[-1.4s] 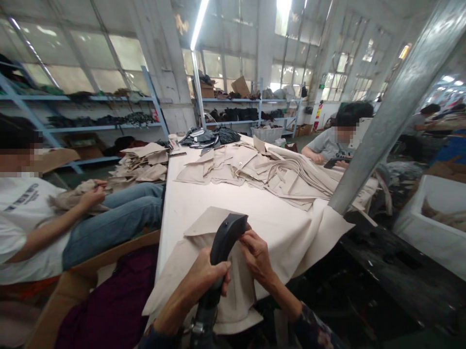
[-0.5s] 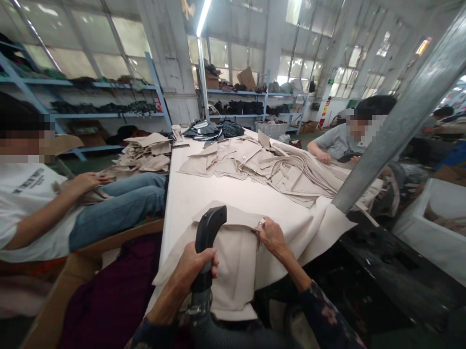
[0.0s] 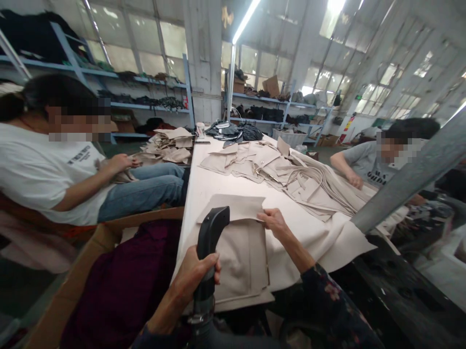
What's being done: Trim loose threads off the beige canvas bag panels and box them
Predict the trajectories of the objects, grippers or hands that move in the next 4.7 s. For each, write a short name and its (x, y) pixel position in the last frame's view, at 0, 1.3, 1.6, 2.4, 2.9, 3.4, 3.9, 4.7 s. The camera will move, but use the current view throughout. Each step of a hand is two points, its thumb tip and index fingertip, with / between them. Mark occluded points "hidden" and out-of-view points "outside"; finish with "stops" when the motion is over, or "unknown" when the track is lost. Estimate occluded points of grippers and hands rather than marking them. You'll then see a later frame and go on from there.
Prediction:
black thread trimmer with hose: (208, 238) (234, 227) (224, 220) (213, 228) (219, 236) (223, 237) (233, 225) (235, 214)
beige canvas bag panel with gold clasp: (237, 250) (243, 202) (244, 202) (243, 200) (240, 199) (243, 201) (239, 206) (217, 218)
left hand: (222, 251)/(219, 266) (241, 238)/(239, 245) (234, 232)/(231, 240) (227, 240)/(223, 255) (230, 251)/(226, 266) (232, 249)/(228, 263) (244, 238)/(238, 251) (247, 226)/(243, 237)
right hand: (259, 209)/(263, 219) (258, 229)/(252, 224) (259, 229)/(252, 225) (251, 219)/(250, 220) (244, 217)/(243, 224) (246, 219)/(244, 226) (267, 220)/(263, 222) (253, 223)/(247, 221)

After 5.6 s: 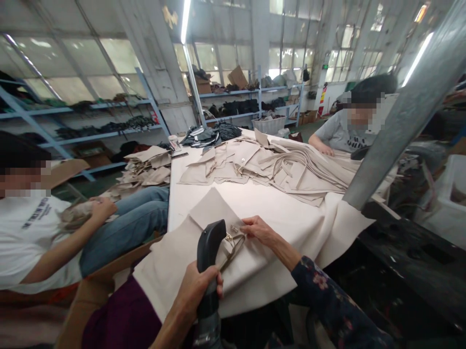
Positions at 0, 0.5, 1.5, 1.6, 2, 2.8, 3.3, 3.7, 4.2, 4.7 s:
black thread trimmer with hose: (208, 252) (216, 262) (210, 254) (200, 249) (188, 265) (177, 284) (194, 287) (162, 301) (175, 299) (188, 278)
beige canvas bag panel with gold clasp: (185, 251) (183, 256) (184, 262) (181, 259) (179, 265) (212, 227) (189, 233) (204, 245) (202, 231) (211, 249)
left hand: (223, 263)/(222, 280) (232, 279)/(229, 294) (225, 265)/(224, 282) (218, 261)/(217, 277) (207, 276)/(206, 295) (199, 296)/(199, 320) (214, 314)/(211, 340) (188, 321)/(189, 347) (195, 325)/(191, 339) (206, 301)/(200, 314)
right hand: (241, 231)/(236, 233) (240, 233)/(233, 232) (244, 244)/(233, 240) (245, 244)/(234, 239) (244, 241)/(237, 236) (244, 194)/(244, 191) (225, 214)/(224, 214) (215, 211)/(209, 201) (199, 199)/(209, 205) (193, 217)/(205, 221)

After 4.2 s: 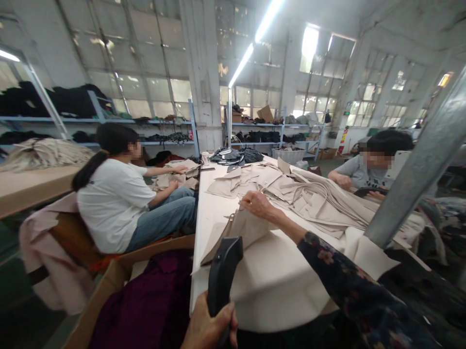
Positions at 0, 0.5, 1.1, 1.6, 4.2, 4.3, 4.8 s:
black thread trimmer with hose: (222, 274) (232, 261) (234, 243) (211, 259) hidden hidden (226, 255)
beige canvas bag panel with gold clasp: (240, 231) (247, 246) (250, 255) (249, 222) hidden hidden hidden
beige canvas bag panel with gold clasp: hidden hidden hidden hidden (279, 198) (283, 209) (288, 237)
beige canvas bag panel: hidden hidden hidden hidden (235, 198) (231, 209) (211, 234)
left hand: (238, 296)/(231, 310) (245, 282)/(240, 291) (245, 254)/(244, 268) (227, 275)/(225, 293) unknown
right hand: (241, 205)/(249, 211) (238, 216)/(244, 223) (261, 251)/(252, 245) (258, 212)/(256, 203) (258, 207)/(258, 209) (261, 217)/(260, 218) (266, 248)/(264, 243)

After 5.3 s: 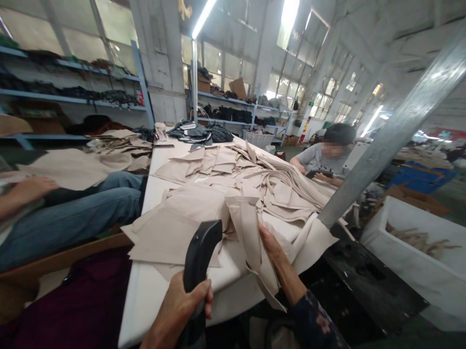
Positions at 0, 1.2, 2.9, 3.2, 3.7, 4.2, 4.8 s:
black thread trimmer with hose: (198, 257) (223, 245) (223, 292) (210, 275) (179, 286) (166, 297) (190, 289)
beige canvas bag panel with gold clasp: (251, 242) (264, 269) (235, 224) (234, 227) (243, 234) (233, 239) (249, 300)
left hand: (214, 276)/(211, 296) (237, 261)/(233, 274) (237, 317)/(233, 338) (226, 288)/(224, 303) (200, 298)/(199, 315) (192, 314)/(190, 336) (212, 312)/(211, 334)
right hand: (257, 221)/(248, 221) (254, 245)/(248, 236) (264, 233)/(260, 228) (264, 238)/(262, 236) (236, 258)/(228, 258) (216, 212)/(214, 216) (225, 231)/(222, 237)

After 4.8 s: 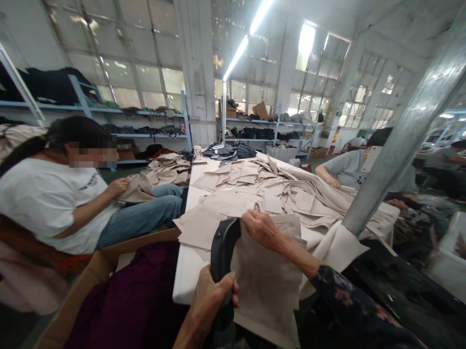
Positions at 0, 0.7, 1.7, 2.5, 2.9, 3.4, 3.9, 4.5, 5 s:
black thread trimmer with hose: (222, 252) (211, 250) (191, 262) (220, 258) (216, 255) (201, 251) (202, 253) (230, 247) (218, 242)
beige canvas bag panel with gold clasp: (266, 276) hidden (261, 217) (254, 230) (257, 234) (255, 234) (261, 225) (261, 228) (262, 228)
left hand: (237, 269)/(236, 286) (227, 267)/(224, 285) (210, 273)/(209, 290) (232, 269)/(230, 286) (228, 264)/(227, 279) (215, 260)/(215, 273) (218, 267)/(216, 282) (241, 259)/(241, 269) (232, 252)/(231, 264)

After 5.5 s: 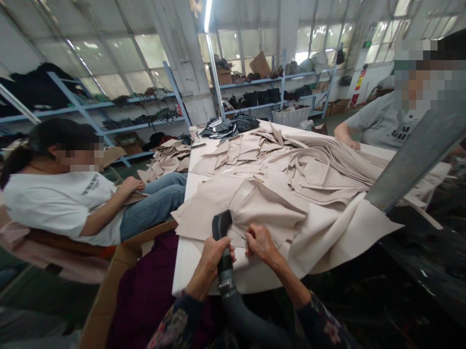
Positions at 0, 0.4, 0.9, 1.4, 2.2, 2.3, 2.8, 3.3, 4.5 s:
black thread trimmer with hose: (220, 232) (217, 242) (210, 221) (233, 209) (227, 226) (224, 227) (218, 229) (218, 241) (195, 231)
beige canvas bag panel with gold clasp: (264, 213) (267, 214) (266, 213) (263, 222) (256, 245) (256, 247) (254, 260) (259, 263) (245, 255)
left hand: (233, 240)/(231, 245) (231, 254)/(230, 265) (228, 229)/(226, 237) (245, 222)/(243, 231) (238, 240)/(236, 250) (237, 242)/(235, 254) (230, 252)/(227, 258) (225, 267)/(223, 262) (209, 250)/(205, 262)

